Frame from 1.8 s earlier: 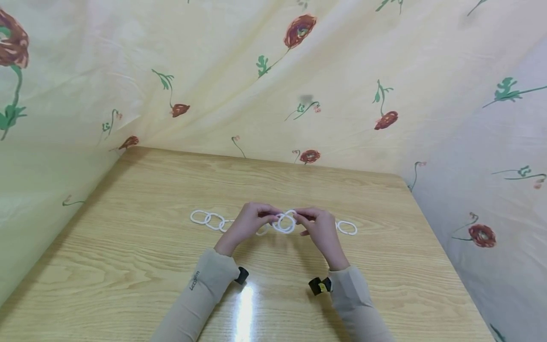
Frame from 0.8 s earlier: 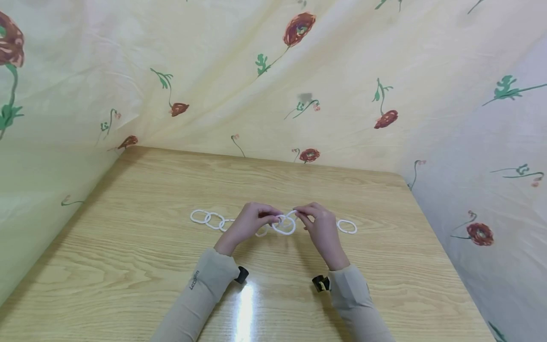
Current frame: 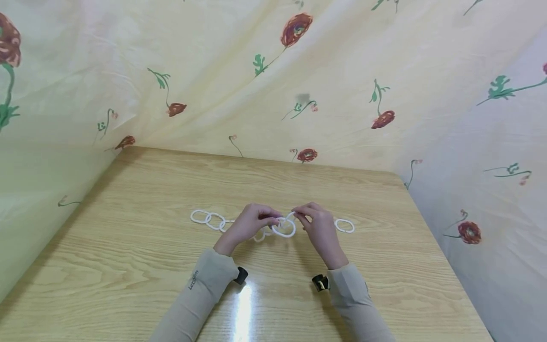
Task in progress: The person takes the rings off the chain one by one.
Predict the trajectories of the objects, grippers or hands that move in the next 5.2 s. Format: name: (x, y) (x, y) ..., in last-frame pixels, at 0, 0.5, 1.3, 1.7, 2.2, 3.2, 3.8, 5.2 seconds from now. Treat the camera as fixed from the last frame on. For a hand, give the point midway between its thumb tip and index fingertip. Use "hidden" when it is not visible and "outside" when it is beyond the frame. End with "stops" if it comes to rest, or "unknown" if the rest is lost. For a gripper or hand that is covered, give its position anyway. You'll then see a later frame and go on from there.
white plastic ring: (289, 218) (290, 216) (299, 215) (302, 215) (302, 217) stops
right hand: (302, 212) (304, 213) (317, 214) (319, 215) (318, 218) (319, 219) (320, 221) (316, 215)

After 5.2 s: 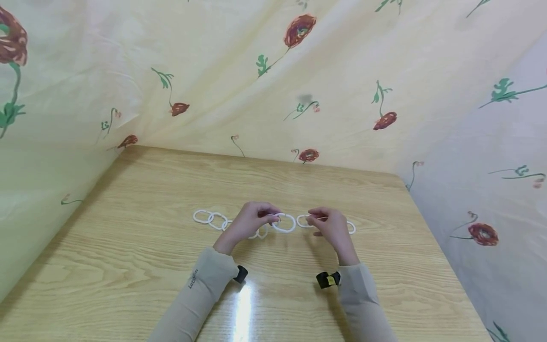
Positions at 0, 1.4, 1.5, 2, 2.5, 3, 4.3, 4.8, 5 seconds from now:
white plastic ring: (284, 222) (283, 215) (284, 214) (289, 211) (291, 208) (291, 211) (287, 224) stops
right hand: (317, 216) (298, 220) (299, 219) (304, 212) (306, 208) (308, 207) (301, 217) stops

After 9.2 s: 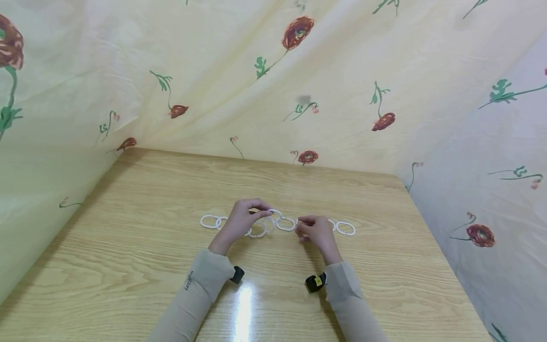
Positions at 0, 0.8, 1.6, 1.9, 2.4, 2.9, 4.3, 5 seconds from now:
chain of white plastic rings: (244, 226) (244, 226) (245, 227) (245, 226) (245, 227) (249, 228) (255, 228) (258, 227)
white plastic ring: (273, 216) (273, 216) (275, 216) (275, 217) (277, 216) (277, 215) (291, 205) (294, 205)
left hand: (281, 212) (282, 212) (284, 213) (286, 215) (289, 219) (288, 226) (284, 218) (277, 210)
right hand: (307, 223) (299, 216) (290, 215) (289, 215) (291, 213) (292, 211) (308, 204) (310, 206)

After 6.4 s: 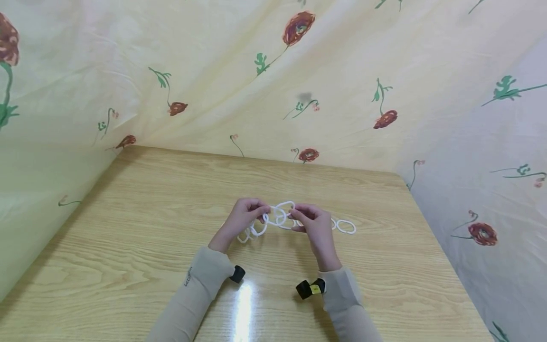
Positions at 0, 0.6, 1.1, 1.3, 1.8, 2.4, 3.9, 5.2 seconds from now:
white plastic ring: (285, 209) (281, 208) (281, 207) (281, 207) (281, 206) (285, 202) (273, 215) (269, 219)
right hand: (301, 209) (296, 209) (297, 208) (297, 208) (296, 207) (300, 204) (290, 215) (285, 218)

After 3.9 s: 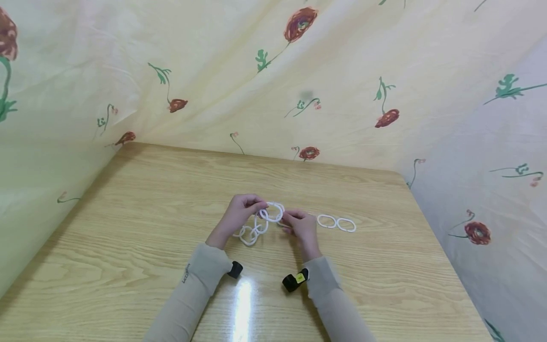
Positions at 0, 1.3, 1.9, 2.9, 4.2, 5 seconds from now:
right hand: (290, 213) (286, 216) (286, 210) (288, 204) stops

